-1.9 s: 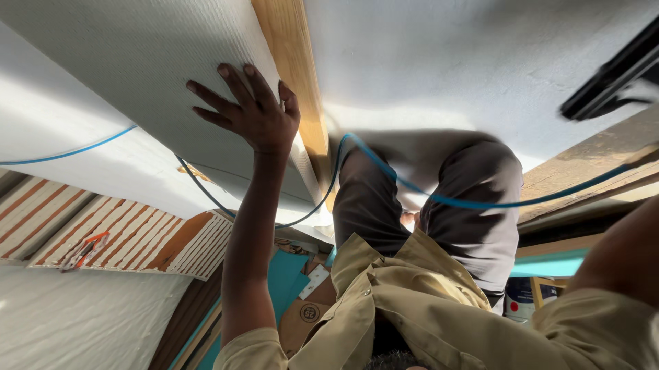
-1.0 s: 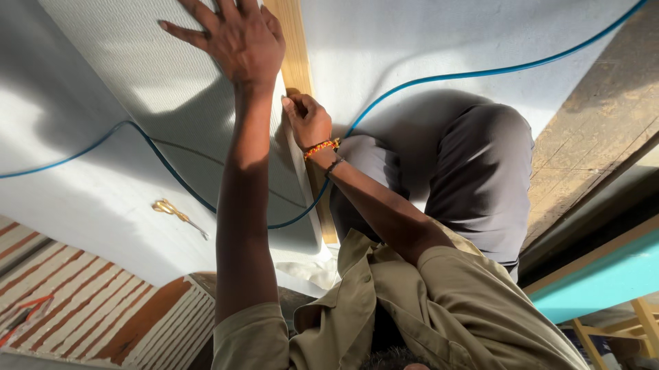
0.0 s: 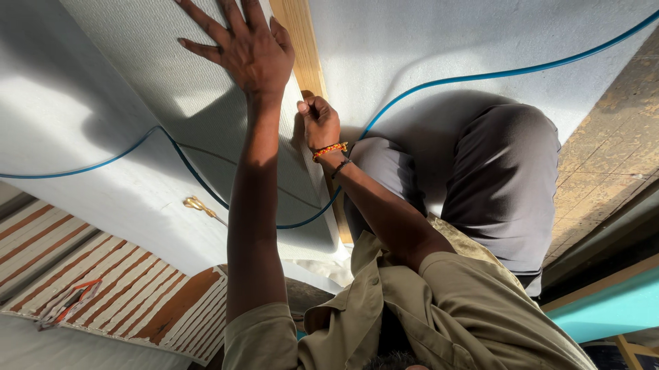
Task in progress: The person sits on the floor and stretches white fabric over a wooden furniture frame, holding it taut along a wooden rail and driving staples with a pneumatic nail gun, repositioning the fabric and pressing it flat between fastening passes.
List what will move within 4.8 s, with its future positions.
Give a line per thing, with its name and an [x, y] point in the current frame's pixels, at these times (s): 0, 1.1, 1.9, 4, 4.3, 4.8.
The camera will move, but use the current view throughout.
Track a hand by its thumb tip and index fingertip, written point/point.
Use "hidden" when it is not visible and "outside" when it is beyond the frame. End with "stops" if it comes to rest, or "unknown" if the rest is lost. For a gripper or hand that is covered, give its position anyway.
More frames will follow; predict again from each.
grey and red pneumatic staple gun: hidden hidden hidden outside [443, 9] [313, 77]
white ribbed upholstery fabric: [216, 103] [209, 89] [213, 84] [202, 70] [195, 64] [179, 52]
blue air hose: [362, 136] [362, 136] [362, 136] [358, 125] [329, 144] [307, 229]
left hand: [268, 26]/outside [275, 19]/outside [174, 56]/[129, 30] [287, 74]/[257, 48] [284, 73]/[259, 46] [289, 80]/[258, 51]
right hand: [299, 101]/[301, 103] [297, 90]/[291, 71] [294, 89]/[287, 68] outside [449, 62]/[447, 65] [334, 73]/[313, 87]

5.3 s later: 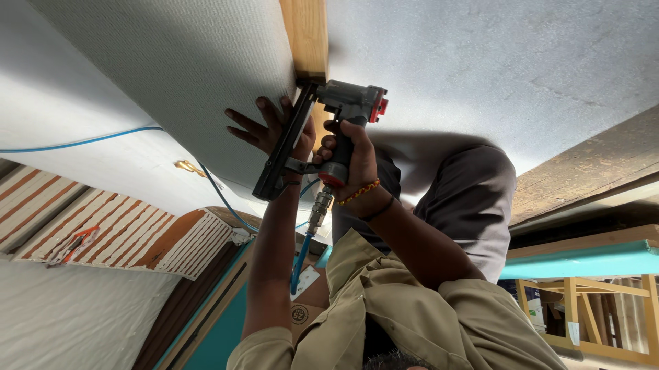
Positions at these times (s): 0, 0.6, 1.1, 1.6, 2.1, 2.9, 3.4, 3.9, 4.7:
grey and red pneumatic staple gun: [329, 128] [334, 142] [351, 148] outside outside stops
white ribbed upholstery fabric: [201, 82] [209, 93] [217, 96] [218, 90] [196, 61] [189, 60] [220, 120] [248, 198] [262, 230]
blue air hose: [301, 262] [309, 284] [319, 297] [337, 152] [348, 140] [348, 140] [348, 140] [348, 140] [321, 164]
left hand: [307, 107]/[283, 99] [313, 111]/[282, 105] [306, 108]/[280, 102] [300, 96]/[279, 93] [303, 86]/[288, 77] [308, 77]/[286, 64] [302, 77]/[281, 47] [299, 98]/[285, 74] [328, 194]/[328, 190]
right hand: [347, 123]/[329, 124] [351, 136]/[329, 137] [369, 143]/[352, 145] outside [581, 60]/[586, 59] [481, 84]/[541, 57] [492, 82]/[539, 63] [483, 117]/[503, 103] [343, 227]/[337, 224]

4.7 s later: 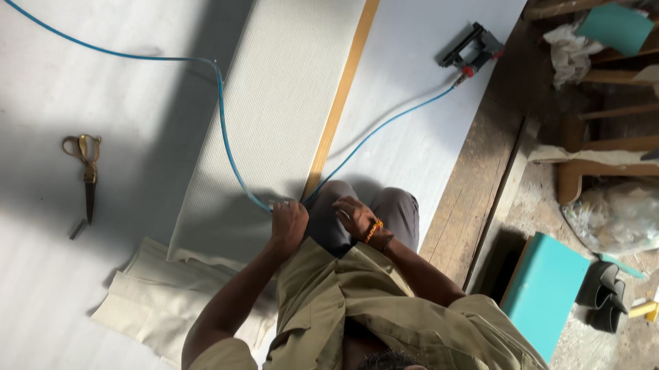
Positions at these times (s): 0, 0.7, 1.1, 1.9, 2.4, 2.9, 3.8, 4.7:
white ribbed upholstery fabric: [273, 128] [273, 128] [284, 115] [288, 100] [293, 102] [284, 91] [299, 73] [295, 62]
blue air hose: [278, 209] [267, 271] [246, 264] [247, 227] [268, 180] [272, 145] stops
left hand: [299, 212]/[299, 209] [283, 239]/[287, 236] [259, 233]/[259, 229] [244, 178]/[235, 172] [264, 94]/[256, 83] [231, 1]/[215, 8] [297, 28]/[291, 1] [312, 80]/[323, 73]
right hand: [336, 211]/[333, 202] [334, 202]/[333, 195] [337, 83]/[333, 92] [326, 91]/[324, 97] [330, 97]/[333, 86] [332, 100]/[334, 84] [323, 97]/[329, 82] [310, 92]/[315, 82]

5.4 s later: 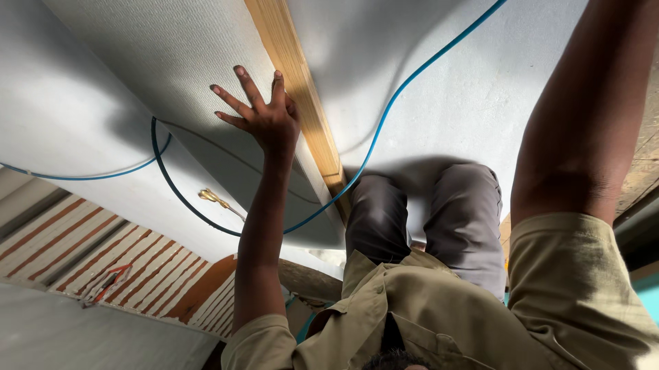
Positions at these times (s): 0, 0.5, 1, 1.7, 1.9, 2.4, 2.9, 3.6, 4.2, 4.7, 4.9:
grey and red pneumatic staple gun: hidden [439, 62] [325, 104] [307, 98] [317, 110] [312, 116] [342, 135] [315, 124] [570, 64] [535, 42] [520, 51]
white ribbed upholstery fabric: [201, 92] [207, 88] [205, 86] [191, 83] [189, 82] [201, 90] [211, 104] [209, 101] [226, 111] [249, 157] [255, 163]
blue air hose: [319, 212] [335, 217] [310, 273] [316, 241] [321, 251] [315, 261] [337, 286] [317, 265] [353, 192] [327, 247] [327, 247]
left hand: [282, 92]/[279, 75] [288, 97]/[284, 80] [294, 95]/[261, 76] [281, 96]/[256, 74] [292, 95]/[250, 80] [293, 94]/[252, 82] [288, 96]/[251, 88] [298, 102]/[252, 94] [290, 98]/[251, 88] [285, 92]/[239, 91] [266, 94]/[232, 83]
right hand: outside [459, 67]/[443, 74] [348, 89]/[328, 100] [324, 77]/[317, 90] [337, 89]/[327, 96] [334, 99]/[322, 109] [358, 115]/[348, 121] [333, 107]/[323, 118] [596, 79]/[581, 80] [582, 37]/[612, 14] [332, 122]/[336, 119]

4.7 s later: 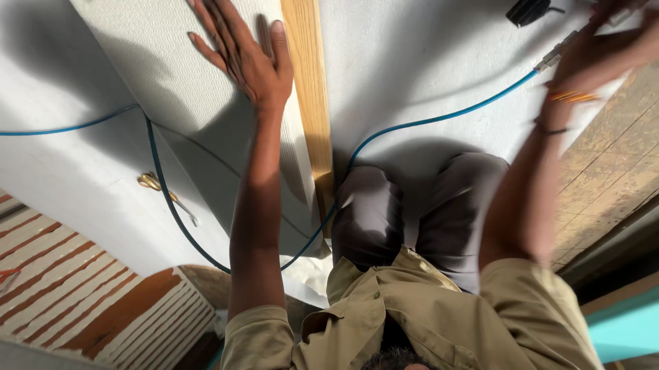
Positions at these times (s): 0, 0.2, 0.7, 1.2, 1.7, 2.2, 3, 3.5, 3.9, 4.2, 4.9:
grey and red pneumatic staple gun: [566, 8] [554, 12] hidden hidden hidden hidden hidden [559, 20] [492, 12] [336, 86] [319, 74]
white ribbed upholstery fabric: [216, 103] [222, 117] [223, 92] [220, 96] [217, 86] [213, 112] [205, 91] [201, 77] [199, 64] [190, 58] [185, 55]
blue air hose: [338, 195] [338, 195] [338, 195] [338, 195] [338, 195] [338, 195] [338, 195] [338, 195] [335, 198] [293, 304] [288, 259]
left hand: [275, 24]/outside [250, 22]/outside [175, 57]/[138, 32] [109, 78]/[123, 53] [101, 29]/[77, 8] [284, 71]/[266, 39] [282, 70]/[276, 29] [291, 87]/[285, 52] [294, 93]/[291, 61] [304, 88]/[291, 58] [301, 91]/[292, 64]
right hand: outside [324, 88]/[328, 87] [297, 72]/[302, 73] [300, 75]/[306, 67] [301, 83]/[294, 66] [290, 89]/[294, 68] [318, 86]/[303, 52] outside [480, 68]/[480, 75] [363, 84]/[353, 99] [343, 61]/[332, 79]

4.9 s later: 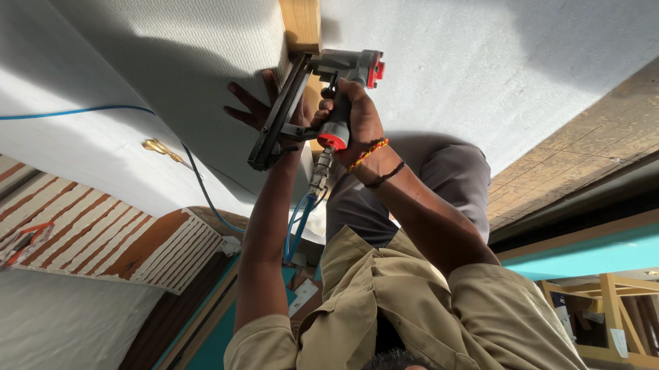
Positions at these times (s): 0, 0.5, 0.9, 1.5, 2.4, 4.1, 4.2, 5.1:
grey and red pneumatic staple gun: [322, 98] [333, 126] [325, 120] [352, 142] [321, 133] [543, 50] [543, 50] hidden
white ribbed upholstery fabric: [196, 72] [203, 80] [201, 78] [210, 89] [211, 86] hidden [274, 77] [235, 111]
blue air hose: [295, 231] [312, 279] [303, 269] [317, 288] [304, 266] [349, 149] stops
left hand: [303, 92]/[297, 81] [303, 88]/[265, 88] [306, 96]/[265, 86] [294, 113]/[269, 100] [306, 110]/[275, 105] unknown
right hand: [344, 84]/[333, 94] [354, 112]/[341, 122] [345, 109]/[329, 116] [370, 134]/[352, 139] [342, 123]/[328, 129] [483, 124]/[532, 109] [476, 116]/[525, 103] [299, 106]/[304, 100]

